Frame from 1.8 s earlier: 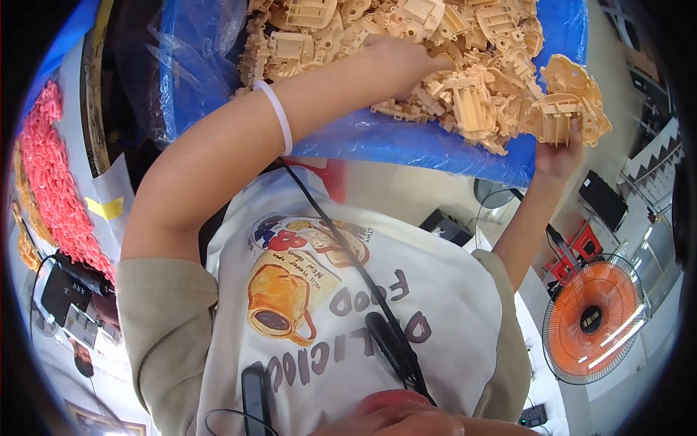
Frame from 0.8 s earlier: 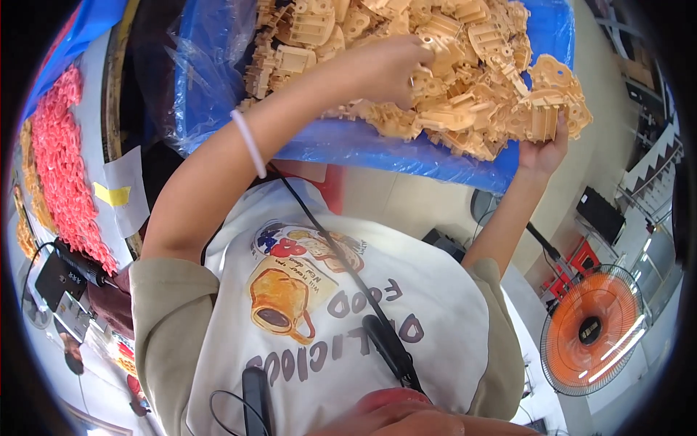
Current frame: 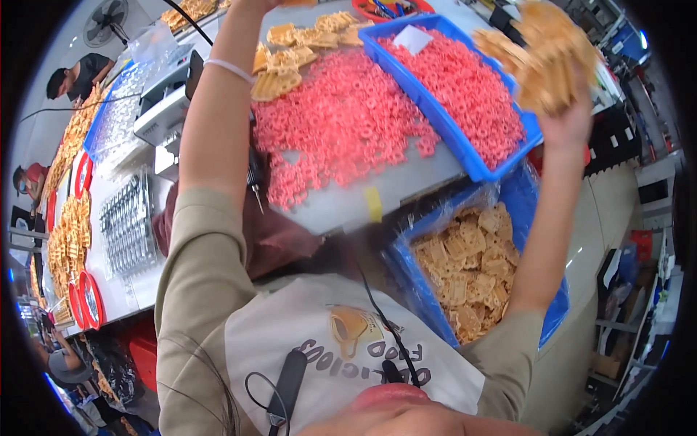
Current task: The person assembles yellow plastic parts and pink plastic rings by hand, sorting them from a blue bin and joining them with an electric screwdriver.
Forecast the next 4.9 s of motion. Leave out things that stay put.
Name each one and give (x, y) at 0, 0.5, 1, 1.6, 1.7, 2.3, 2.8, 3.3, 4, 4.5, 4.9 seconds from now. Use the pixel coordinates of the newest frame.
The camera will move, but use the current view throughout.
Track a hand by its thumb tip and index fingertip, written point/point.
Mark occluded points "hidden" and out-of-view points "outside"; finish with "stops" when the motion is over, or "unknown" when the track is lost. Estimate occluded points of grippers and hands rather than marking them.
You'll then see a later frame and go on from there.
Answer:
bunch of yellow plastic parts: (541, 57) (325, 15) (318, 43) hidden hidden hidden hidden hidden hidden hidden hidden
bunch of yellow plastic parts: (292, 2) (269, 69) (267, 77) hidden hidden hidden hidden hidden hidden hidden hidden
bunch of yellow plastic parts: hidden hidden hidden hidden hidden (490, 256) (480, 257) (492, 276) (534, 144) (316, 13) (314, 39)
left hand: outside (286, 63)/(282, 55) (280, 71)/(284, 58) (471, 202)/(475, 184) (472, 270)/(460, 255) (457, 269)/(481, 251) (455, 265)/(478, 246) (466, 268)/(485, 256) (523, 98)/(535, 85) outside (308, 38)/(303, 29)
right hand: (571, 63)/(555, 47) (316, 6)/(321, 12) (330, 58)/(318, 32) (516, 257)/(512, 237) (517, 277)/(522, 269) (484, 270)/(498, 242) (475, 281)/(484, 248) (491, 297)/(501, 275) (588, 175)/(576, 145) outside (324, 38)/(314, 12)

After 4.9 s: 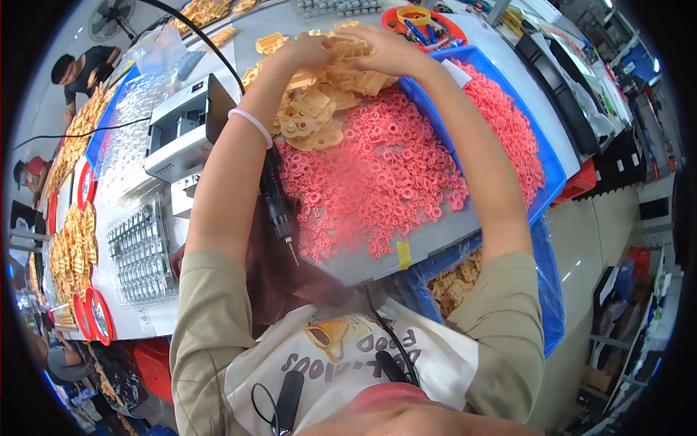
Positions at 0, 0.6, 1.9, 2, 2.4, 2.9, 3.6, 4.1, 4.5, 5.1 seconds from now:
yellow plastic part: (221, 38) (221, 38) (214, 39) (217, 31) (273, 91) hidden hidden hidden hidden hidden
left hand: (334, 59)/(326, 46) (352, 128)/(355, 91) (218, 285)/(222, 298) (216, 290)/(218, 301) (207, 321)/(203, 314) (349, 379)/(354, 373) (413, 340)/(419, 339) (466, 319)/(483, 284) (455, 312)/(476, 288) (470, 319)/(474, 290)
right hand: (355, 64)/(343, 32) (507, 164)/(497, 136) (252, 38)/(252, 29) (260, 33)/(260, 24) (317, 75)/(308, 47) (507, 285)/(520, 276) (510, 275)/(521, 258) (517, 326)/(517, 321) (499, 323)/(516, 317) (495, 320)/(498, 313)

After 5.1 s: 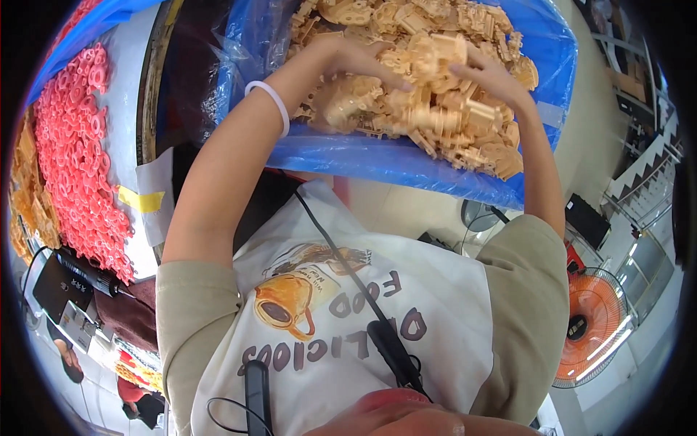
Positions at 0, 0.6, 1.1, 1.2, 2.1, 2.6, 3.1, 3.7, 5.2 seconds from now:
large bunch of yellow plastic parts: (433, 82) (443, 95) (452, 101) (450, 100) (453, 103) (453, 102) (441, 90) (446, 73) hidden
left hand: (405, 91)/(389, 45) (407, 73)/(374, 42) (419, 75)/(381, 46) (420, 75)/(381, 44) (433, 83)/(390, 49) unknown
right hand: (453, 63)/(454, 49) (495, 77)/(490, 73) (501, 91)/(486, 91) (506, 88)/(490, 88) (500, 106)/(490, 107) (509, 104)/(482, 105) (506, 87)/(467, 79) (527, 48)/(490, 28) unknown

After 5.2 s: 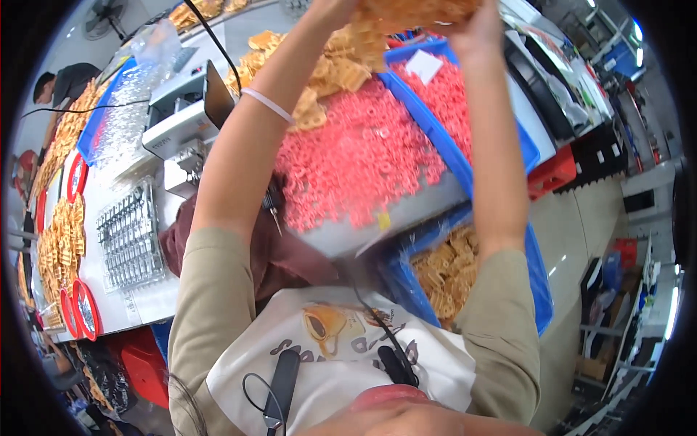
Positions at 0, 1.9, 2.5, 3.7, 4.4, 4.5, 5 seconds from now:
left hand: outside (501, 282)/(505, 260) (446, 280)/(467, 257) (446, 281)/(452, 267) (436, 310)/(451, 274) (442, 306)/(453, 273) (444, 311)/(446, 280)
right hand: outside (468, 271)/(480, 257) (487, 266)/(492, 262) (466, 270)/(467, 274) (474, 282)/(470, 289) (477, 282)/(475, 282) (501, 296)/(474, 299)

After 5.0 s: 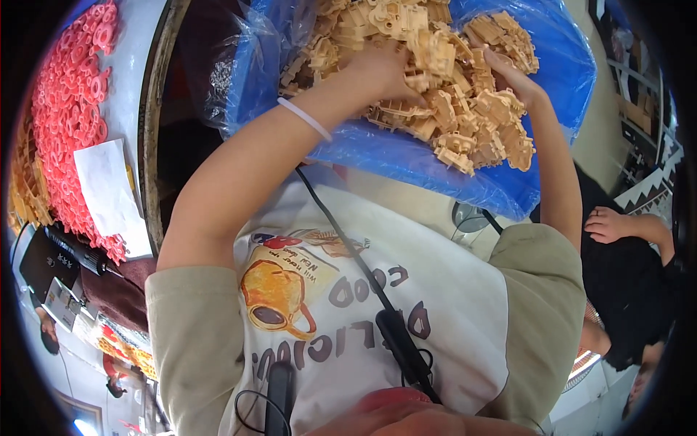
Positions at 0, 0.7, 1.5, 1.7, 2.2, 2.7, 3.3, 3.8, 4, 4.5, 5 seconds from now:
bunch of yellow plastic parts: (423, 57) (420, 63) (424, 47) (436, 40) hidden hidden hidden hidden hidden hidden hidden
bunch of yellow plastic parts: hidden hidden hidden hidden (454, 113) (454, 100) (451, 102) (497, 81) outside hidden hidden
left hand: (419, 105)/(397, 54) (420, 86)/(407, 37) (436, 47)/(419, 33) (467, 22)/(440, 11) unknown
right hand: (503, 43)/(463, 56) (459, 81)/(459, 54) (470, 125)/(456, 68) (428, 136)/(425, 63) (459, 120)/(440, 83) (456, 132)/(441, 84) (457, 127)/(438, 88) (502, 95)/(512, 64) (557, 18)/outside unknown

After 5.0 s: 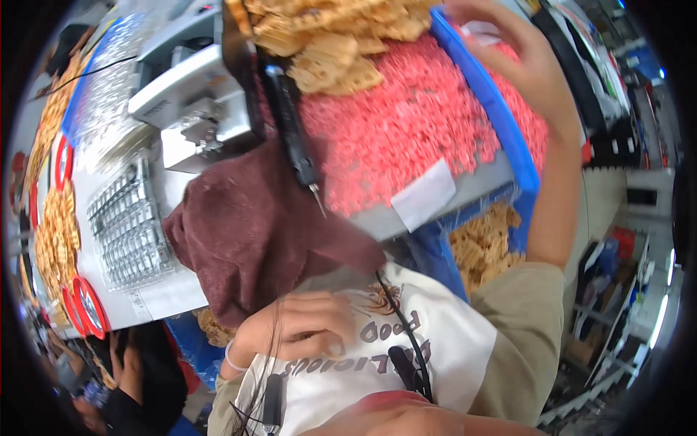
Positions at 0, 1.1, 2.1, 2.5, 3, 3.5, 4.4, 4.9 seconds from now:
bunch of yellow plastic parts: hidden (474, 248) (516, 277) (537, 285) (604, 160) outside outside hidden
bunch of yellow plastic parts: hidden (457, 239) (463, 251) (516, 243) (431, 91) outside outside hidden
left hand: (334, 341)/(344, 339) (443, 253)/(462, 232) (454, 257)/(468, 248) (538, 238)/(537, 231) outside outside outside outside
right hand: (472, 41)/(459, 15) (477, 267)/(487, 233) (510, 292)/(525, 272) (546, 302)/(547, 288) (629, 192)/(624, 167) outside outside (532, 229)/(533, 217)

